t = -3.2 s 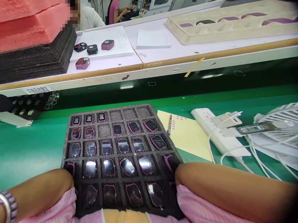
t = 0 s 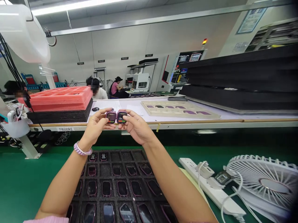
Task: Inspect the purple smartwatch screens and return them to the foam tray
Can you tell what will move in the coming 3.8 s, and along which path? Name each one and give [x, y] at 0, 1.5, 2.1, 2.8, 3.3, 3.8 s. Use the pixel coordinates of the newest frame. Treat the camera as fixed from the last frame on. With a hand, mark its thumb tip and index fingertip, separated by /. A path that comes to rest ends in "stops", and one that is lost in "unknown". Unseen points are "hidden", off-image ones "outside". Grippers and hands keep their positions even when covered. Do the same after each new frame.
purple smartwatch: [111, 116] [106, 112] [105, 116] hidden hidden [94, 126]
purple smartwatch: [122, 117] [120, 110] [119, 114] [132, 110] [136, 118] [139, 126]
left hand: [110, 119]/[112, 109] [113, 118]/[106, 103] [113, 117]/[106, 109] unknown
right hand: [122, 116]/[120, 111] [121, 116]/[119, 102] [119, 119]/[117, 107] [136, 108]/[131, 104] unknown

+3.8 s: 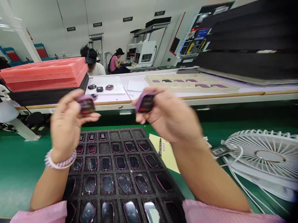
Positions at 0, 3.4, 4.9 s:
purple smartwatch: [87, 105] [115, 135] [115, 135]
purple smartwatch: [80, 149] [102, 104] [86, 108]
purple smartwatch: [92, 149] [121, 96] [103, 107]
left hand: [93, 107]/[91, 99] [101, 110]/[94, 101] [96, 111]/[91, 101]
right hand: [152, 100]/[139, 101] [116, 103]/[111, 91] [107, 110]/[101, 100]

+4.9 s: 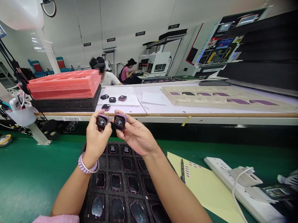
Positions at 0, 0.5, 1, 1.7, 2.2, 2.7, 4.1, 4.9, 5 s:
purple smartwatch: [102, 122] [103, 122] [105, 123] [105, 123] [109, 120] [111, 123] stops
purple smartwatch: [120, 122] [121, 122] [121, 123] [121, 124] [125, 119] stops
left hand: [110, 123]/[105, 112] [111, 123]/[106, 112] [112, 124]/[107, 114] [113, 123]/[109, 112] [110, 117]/[108, 110] [113, 124]/[111, 115] [113, 118]/[113, 115] [116, 123]/[114, 115] [117, 123]/[114, 115]
right hand: [122, 124]/[116, 113] [124, 123]/[117, 114] [124, 124]/[118, 114] [123, 125]/[116, 115] [127, 116]/[123, 112] [123, 124]/[122, 114] [128, 115]/[124, 114] [124, 122]/[122, 114] [124, 121]/[122, 114]

